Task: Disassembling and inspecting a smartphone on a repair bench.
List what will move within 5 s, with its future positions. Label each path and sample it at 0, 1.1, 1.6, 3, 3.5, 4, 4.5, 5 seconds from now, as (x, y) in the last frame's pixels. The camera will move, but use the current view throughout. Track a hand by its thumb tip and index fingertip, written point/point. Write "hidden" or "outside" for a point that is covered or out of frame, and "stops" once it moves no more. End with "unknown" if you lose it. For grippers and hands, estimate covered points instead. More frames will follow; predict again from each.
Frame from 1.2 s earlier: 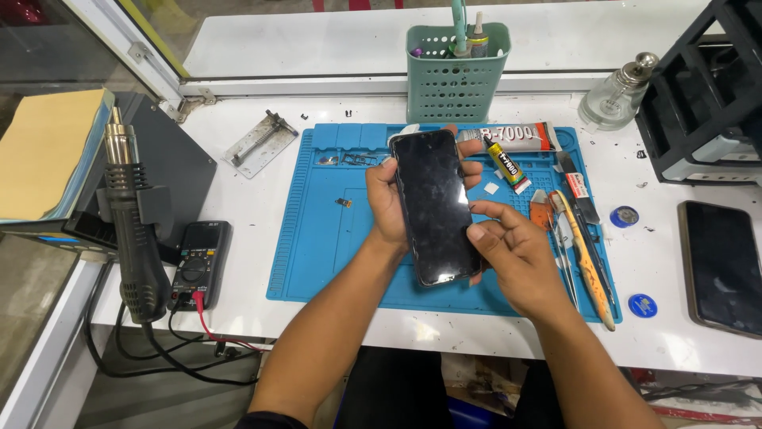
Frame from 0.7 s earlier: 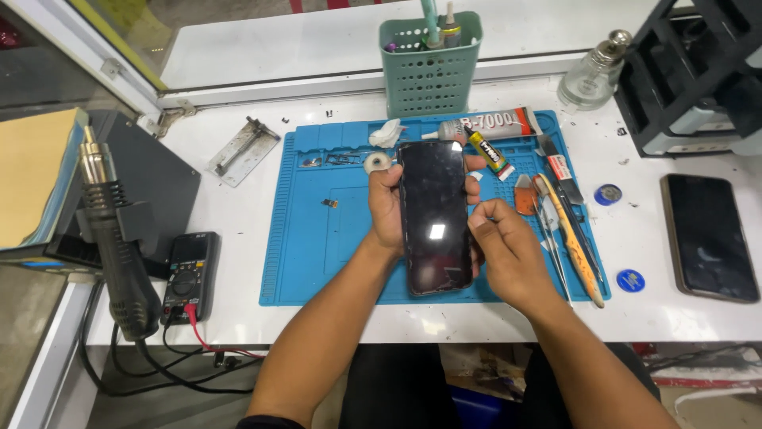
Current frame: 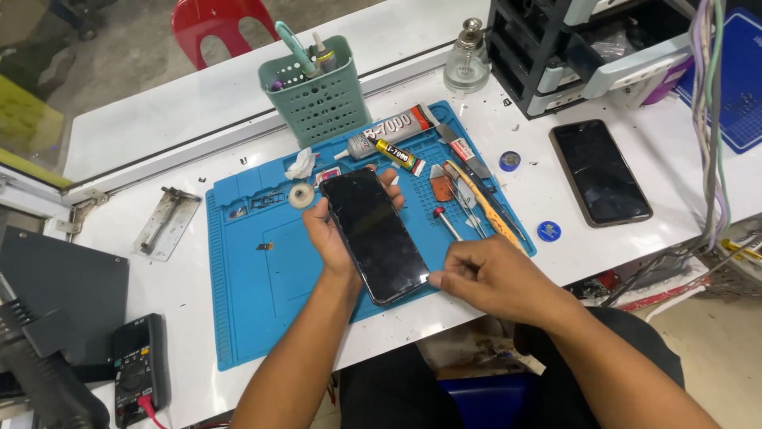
black smartphone with worn edges: (375, 236) (377, 210) (372, 209) (348, 205) (348, 205) (354, 206) (348, 205) (339, 206)
lilac charging cable: (702, 107) (702, 107) (695, 246) (684, 301) outside (414, 268) (370, 254) (368, 250)
left hand: (327, 201)/(376, 168) (383, 210)/(407, 193) (382, 211)/(403, 193) (332, 193)/(363, 183) (334, 199)/(368, 180) (342, 200)/(372, 182) (332, 195)/(369, 182) (325, 198)/(358, 180)
right hand: (440, 275)/(453, 285) (695, 307)/(692, 296) (664, 273)/(667, 261) outside outside (450, 257)/(440, 240) (397, 252)/(384, 241) (392, 253)/(385, 240)

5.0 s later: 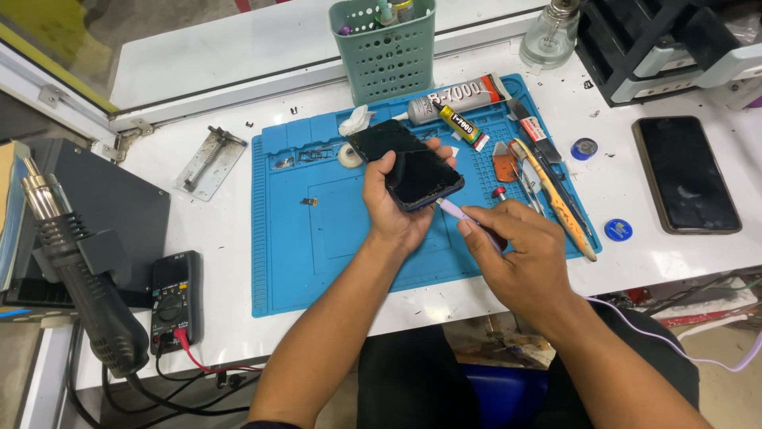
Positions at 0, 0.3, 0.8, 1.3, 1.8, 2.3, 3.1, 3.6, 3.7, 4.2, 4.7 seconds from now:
black smartphone with worn edges: (405, 164) (387, 159) (389, 160) (385, 158) (389, 154) stops
lilac charging cable: (452, 210) (455, 210) (456, 212) (453, 211) (446, 219) stops
left hand: (392, 153)/(428, 140) (394, 161)/(409, 137) (398, 166)/(420, 140) (395, 165)/(419, 138) (401, 158)/(420, 135) (403, 160)/(414, 136) (402, 161)/(411, 135) stops
right hand: (465, 220)/(459, 205) (467, 219)/(463, 207) (467, 219)/(460, 210) (464, 219)/(454, 207) (451, 230)/(444, 220) (450, 234)/(444, 222) (448, 233)/(443, 223) (447, 235)/(441, 225) stops

